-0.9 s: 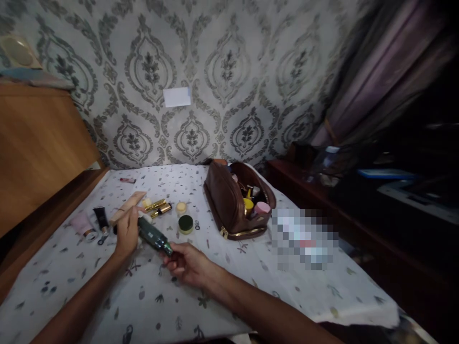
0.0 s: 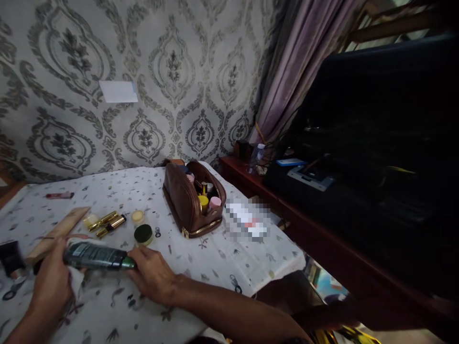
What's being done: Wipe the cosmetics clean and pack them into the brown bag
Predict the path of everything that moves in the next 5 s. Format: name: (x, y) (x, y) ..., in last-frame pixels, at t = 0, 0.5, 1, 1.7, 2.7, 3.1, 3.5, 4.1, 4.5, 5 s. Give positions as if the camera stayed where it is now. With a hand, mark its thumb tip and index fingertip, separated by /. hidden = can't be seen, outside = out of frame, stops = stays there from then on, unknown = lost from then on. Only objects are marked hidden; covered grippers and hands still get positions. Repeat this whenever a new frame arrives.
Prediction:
dark green bottle: (97, 256) (109, 242) (119, 232) (116, 256) (106, 256) (102, 262) (104, 265) (96, 276) (93, 284) (87, 289)
white wipe: (83, 249) (90, 252) (109, 262) (106, 258) (86, 245) (120, 254) (75, 263) (116, 261) (56, 287) (32, 315)
right hand: (127, 271)/(126, 264) (125, 261)/(126, 264) (122, 257)/(128, 262) (124, 261)/(129, 265) (121, 264)/(128, 254) (128, 264)/(127, 256) (125, 270)/(126, 255) (119, 273)/(122, 264) (119, 280)/(118, 268) (116, 275)/(116, 275)

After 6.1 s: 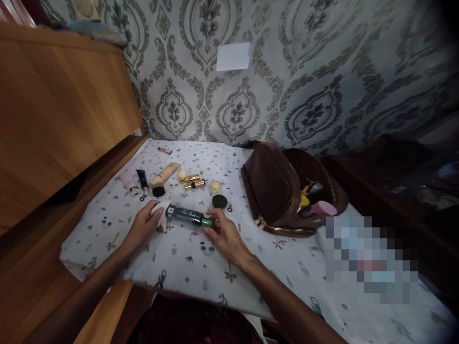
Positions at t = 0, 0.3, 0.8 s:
dark green bottle: (189, 216) (190, 213) (190, 207)
white wipe: (161, 216) (166, 207) (204, 220)
left hand: (166, 208)/(165, 207) (169, 206)/(169, 203) (197, 226)/(205, 217)

